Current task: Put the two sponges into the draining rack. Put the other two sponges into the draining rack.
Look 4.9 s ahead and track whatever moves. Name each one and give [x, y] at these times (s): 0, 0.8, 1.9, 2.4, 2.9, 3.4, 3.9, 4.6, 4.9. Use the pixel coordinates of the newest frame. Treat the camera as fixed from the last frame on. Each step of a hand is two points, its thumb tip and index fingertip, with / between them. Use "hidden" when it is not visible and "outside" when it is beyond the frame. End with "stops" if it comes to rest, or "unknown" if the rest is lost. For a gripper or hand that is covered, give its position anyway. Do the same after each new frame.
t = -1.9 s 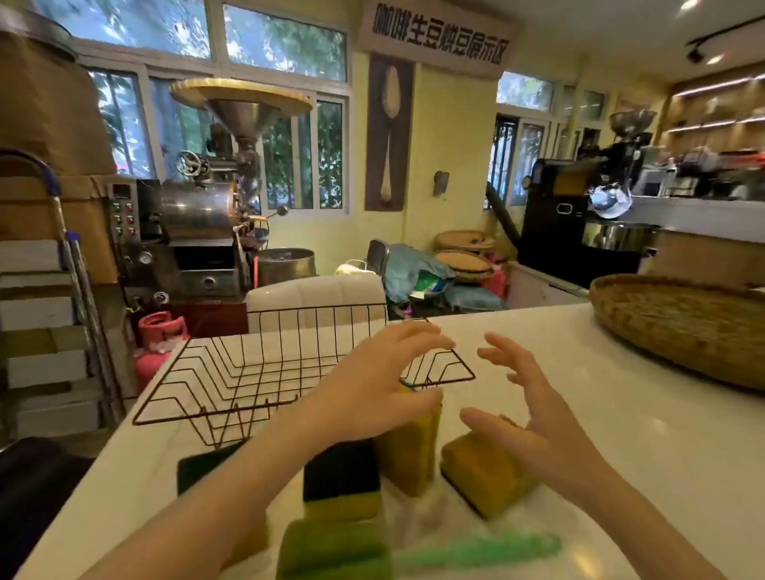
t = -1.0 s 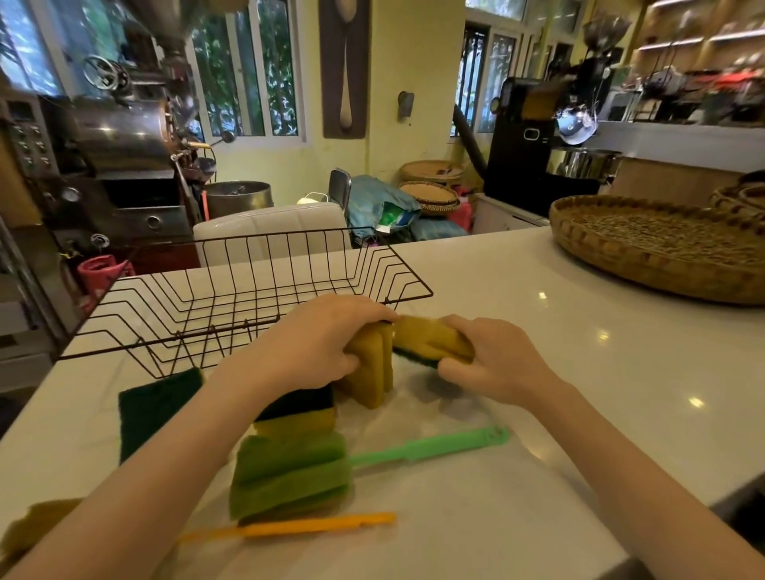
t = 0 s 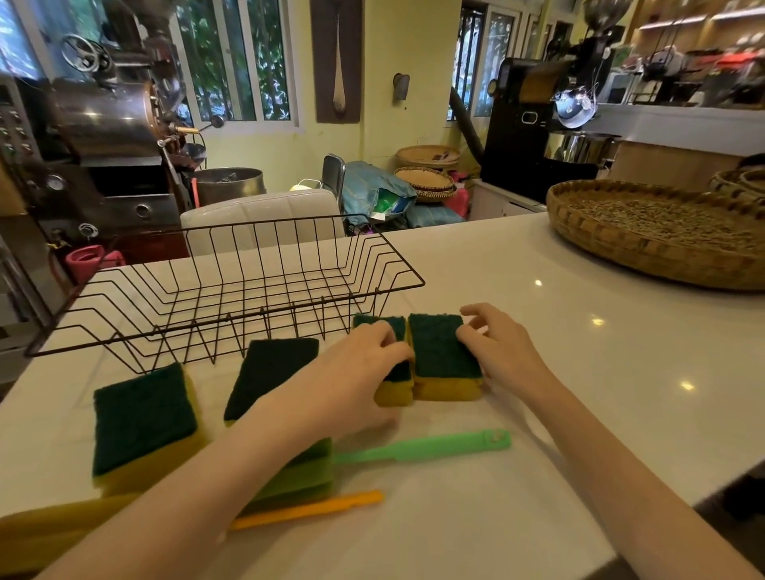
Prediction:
yellow sponge with green scouring pad: [443, 354] [446, 362] [352, 204] [329, 250] [334, 264] [334, 268] [332, 270] [326, 271] [326, 271]
yellow sponge with green scouring pad: [385, 356] [379, 366] [287, 226] [282, 272] [291, 275] [293, 281] [291, 277] [281, 275] [281, 275]
left hand: [414, 399]/[429, 347] [391, 396]/[393, 357] [294, 248]/[294, 217] [290, 283]/[293, 260] [303, 283]/[302, 262] [306, 289]/[301, 268] [301, 288]/[300, 265] [148, 386]/[165, 310] [191, 434]/[206, 383]
right hand: [457, 322]/[454, 305] [442, 385]/[421, 341] [368, 233]/[357, 196] [335, 268]/[317, 240] [336, 278]/[318, 254] [338, 281]/[316, 259] [332, 284]/[315, 262] [238, 372]/[213, 328] [243, 404]/[233, 376]

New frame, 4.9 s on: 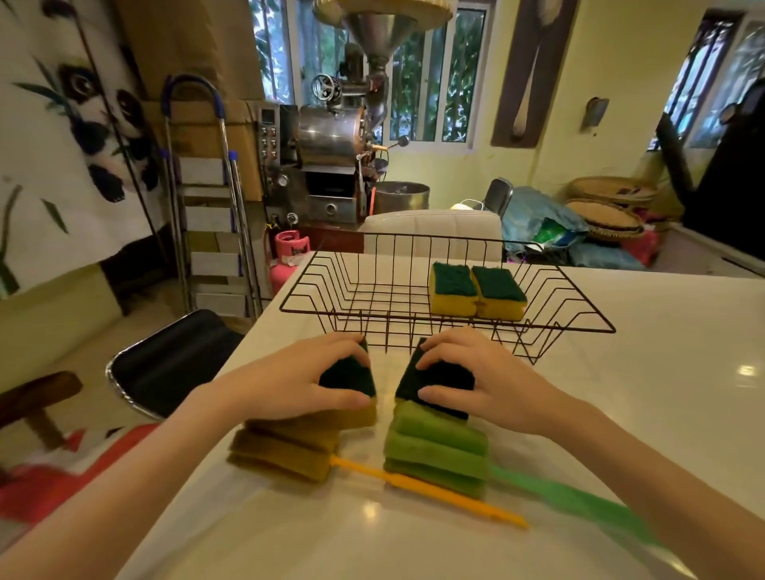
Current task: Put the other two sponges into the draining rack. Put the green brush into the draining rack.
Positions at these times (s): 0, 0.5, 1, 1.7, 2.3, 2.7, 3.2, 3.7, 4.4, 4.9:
yellow sponge with green scouring pad: [342, 385] [341, 385] [361, 359] [386, 263] [363, 282] stops
yellow sponge with dark green scouring pad: [433, 383] [449, 384] [492, 391] [506, 283] [438, 249] [408, 271] [411, 285] stops
left hand: [372, 398]/[386, 361] [368, 406]/[374, 361] [381, 386]/[394, 340] [395, 287]/[408, 246] [372, 295]/[381, 269] [374, 295]/[380, 272] [376, 297]/[380, 272] [379, 299]/[382, 275] [421, 304]/[426, 238] [509, 482]/[523, 344]
right hand: [416, 390]/[407, 363] [449, 412]/[447, 366] [500, 418]/[476, 366] [517, 329]/[524, 264] [440, 275]/[441, 229] [409, 282]/[397, 250] [411, 292]/[397, 263] [407, 297]/[393, 269] [403, 297]/[403, 235] [506, 449]/[504, 345]

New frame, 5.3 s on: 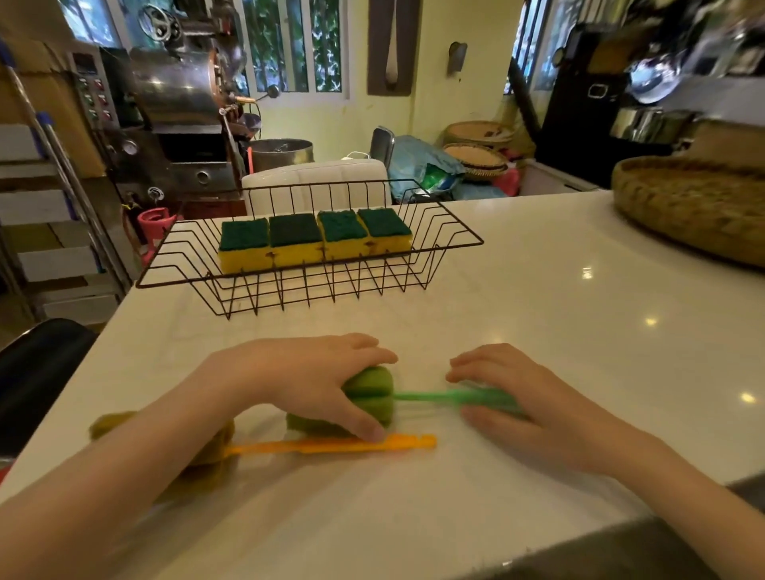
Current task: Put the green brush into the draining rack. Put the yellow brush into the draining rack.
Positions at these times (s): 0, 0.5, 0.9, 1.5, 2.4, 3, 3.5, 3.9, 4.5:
green sponge brush with green handle: [406, 396] [398, 348] [342, 237] [282, 227] [291, 263] stops
yellow sponge brush with orange handle: [249, 448] [249, 448] [249, 448] [249, 448] [249, 448] [249, 448] [249, 448] [225, 483] [281, 310]
left hand: [393, 438]/[411, 352] [373, 379]/[391, 321] [318, 263]/[325, 204] [246, 242]/[249, 204] [250, 266]/[259, 250] [240, 252]/[249, 208] [188, 412]/[205, 320] [181, 490]/[209, 402] [220, 314]/[220, 253]
right hand: [462, 409]/[441, 378] [460, 354]/[449, 346] [402, 239]/[392, 232] [333, 224]/[326, 226] [341, 253]/[324, 262] [270, 237]/[242, 199] [184, 466]/[180, 381] [229, 546]/[234, 501] [289, 323]/[269, 315]

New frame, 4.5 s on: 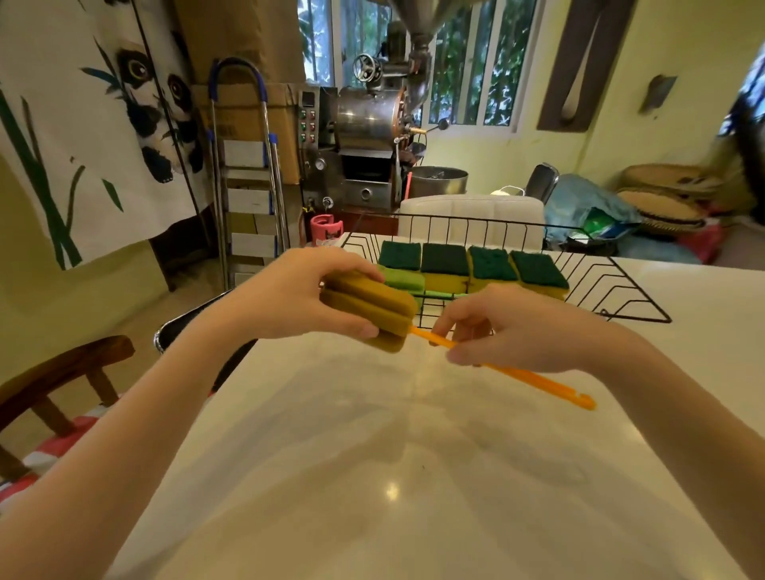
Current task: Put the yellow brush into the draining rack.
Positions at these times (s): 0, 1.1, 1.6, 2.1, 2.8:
yellow sponge brush with orange handle: [428, 336] [568, 194] [504, 283] [494, 314] [486, 320]
left hand: [381, 328]/[395, 275] [505, 247]/[519, 245] [451, 286]/[462, 283] [437, 301]/[449, 304] [437, 302]/[452, 310]
right hand: [435, 352]/[417, 339] [551, 197]/[542, 190] [544, 270]/[527, 241] [542, 309]/[533, 293] [542, 298]/[522, 295]

